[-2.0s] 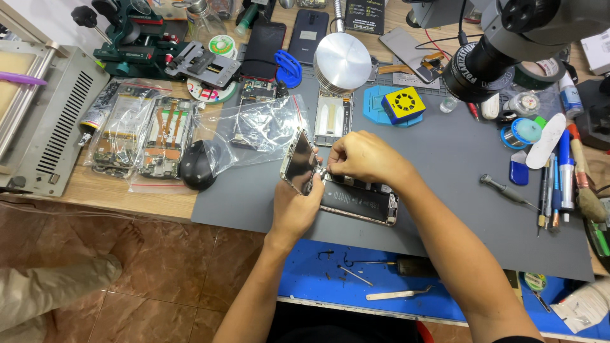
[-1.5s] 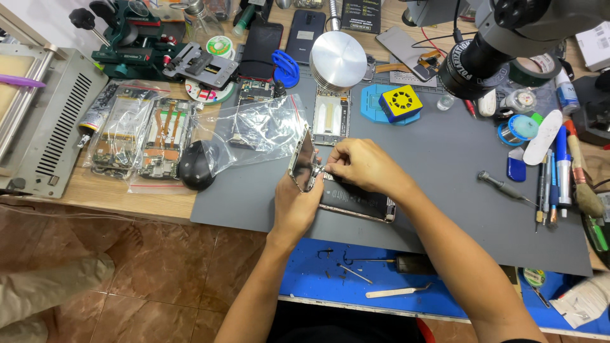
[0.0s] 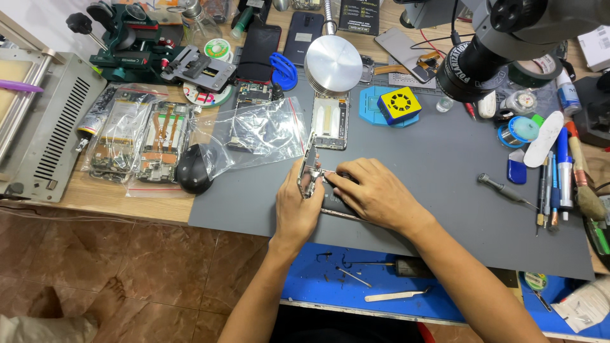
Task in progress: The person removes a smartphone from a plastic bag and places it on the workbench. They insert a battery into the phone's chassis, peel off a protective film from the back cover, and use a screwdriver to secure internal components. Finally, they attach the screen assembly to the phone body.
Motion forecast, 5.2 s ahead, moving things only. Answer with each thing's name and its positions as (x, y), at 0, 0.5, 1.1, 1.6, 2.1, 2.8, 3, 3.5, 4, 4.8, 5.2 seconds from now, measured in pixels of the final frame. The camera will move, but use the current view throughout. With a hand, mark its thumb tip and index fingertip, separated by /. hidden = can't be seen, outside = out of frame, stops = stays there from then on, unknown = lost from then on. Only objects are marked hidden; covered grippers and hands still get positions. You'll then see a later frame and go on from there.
right hand: (335, 189)/(330, 178) (328, 196)/(330, 179) (327, 199)/(328, 177) (335, 193)/(332, 175) (335, 190)/(330, 176) (334, 191)/(330, 177) (337, 189)/(331, 177) (336, 191)/(331, 180) (334, 191)/(329, 179) (342, 186)/(331, 181) (342, 185)/(329, 181)

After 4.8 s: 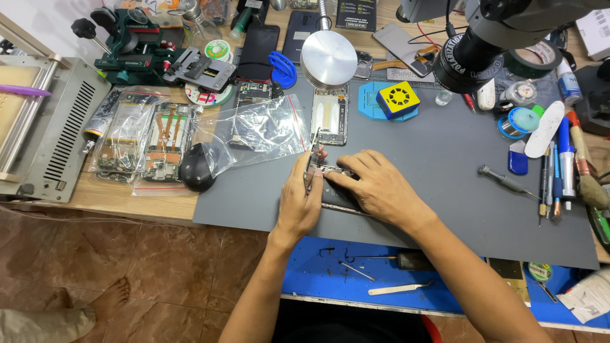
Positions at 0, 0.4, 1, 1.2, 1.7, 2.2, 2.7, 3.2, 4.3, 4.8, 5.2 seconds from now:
white phone screen assembly: (313, 160) (309, 162) (309, 162) (309, 161) (309, 160) (306, 160) (301, 162) (296, 163) (301, 163) stops
left hand: (316, 171)/(321, 148) (316, 173)/(319, 150) (321, 179)/(317, 148) (321, 176)/(317, 147) (322, 175)/(317, 147) (320, 175)/(316, 147) (317, 171)/(321, 160) (313, 168)/(321, 165) (316, 171)/(324, 167) (317, 168)/(322, 168) (318, 176)/(319, 153)
right hand: (342, 180)/(332, 176) (342, 179)/(330, 176) (344, 179)/(331, 177) (347, 179)/(332, 176) (331, 169)/(334, 167) (327, 172)/(331, 167) (325, 173)/(331, 167) (324, 174)/(330, 168) (327, 172)/(331, 166) (341, 179)/(332, 176) (342, 172)/(334, 162)

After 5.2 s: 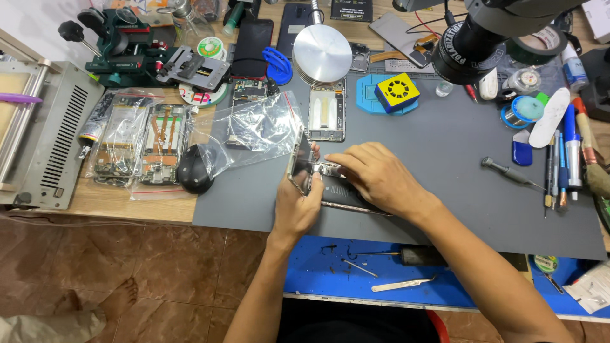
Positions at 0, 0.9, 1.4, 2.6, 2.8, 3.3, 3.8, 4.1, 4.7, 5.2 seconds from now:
white phone screen assembly: (301, 161) (308, 162) (311, 162) (318, 161) (317, 161) (317, 163) (317, 162) (318, 162) (318, 162) (323, 161)
right hand: (341, 170)/(332, 160) (328, 167)/(333, 169) (331, 172)/(333, 168) (345, 180)/(332, 175) (344, 180)/(332, 175) (341, 180)/(331, 177) (345, 180)/(334, 175) (342, 178)/(332, 174) (339, 180)/(330, 174) (314, 197)/(329, 121)

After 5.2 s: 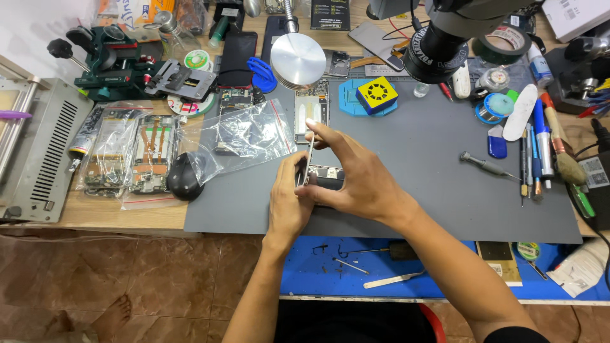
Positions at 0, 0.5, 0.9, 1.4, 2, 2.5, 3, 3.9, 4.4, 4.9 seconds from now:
white phone screen assembly: (308, 160) (339, 182) (339, 187) (341, 185) (362, 172) (351, 175) (338, 173) (333, 171) (376, 151) (376, 160)
phone chassis with battery: (329, 181) (329, 181) (331, 194) (344, 188) (371, 176) (366, 170) (357, 172) (335, 178) (376, 160) (377, 169)
clear plastic zip bag: (242, 139) (242, 139) (242, 139) (242, 139) (242, 139) (242, 139) (242, 139) (242, 139) (251, 131) (323, 156)
left hand: (314, 175)/(308, 153) (299, 210)/(284, 163) (311, 213)/(305, 164) (325, 209)/(325, 166) (356, 185)/(326, 133) (343, 177)/(322, 145) (315, 169)/(316, 143) (340, 185)/(337, 151) (260, 125)/(245, 109) (307, 154)/(306, 153)
right hand: (300, 194)/(310, 120) (360, 211)/(367, 154) (365, 216)/(369, 168) (358, 219)/(366, 161) (365, 204)/(371, 159) (361, 195)/(355, 177) (366, 197)/(362, 181) (359, 183)/(354, 169) (400, 165)/(401, 155) (412, 167)/(409, 158)

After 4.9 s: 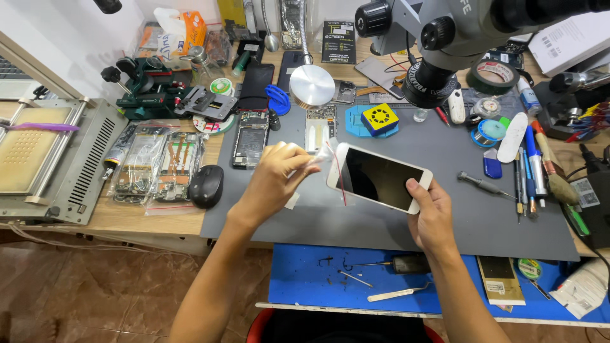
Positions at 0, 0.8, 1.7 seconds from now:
white phone screen assembly: (379, 178) (389, 183) (372, 168)
phone chassis with battery: (379, 181) (391, 183) (372, 170)
clear plastic zip bag: (332, 170) (370, 198) (373, 164)
left hand: (317, 168)/(316, 167) (395, 186)/(386, 176) (384, 146)/(373, 138)
right hand: (413, 184)/(410, 177) (393, 165)/(401, 145) (397, 152)/(392, 146)

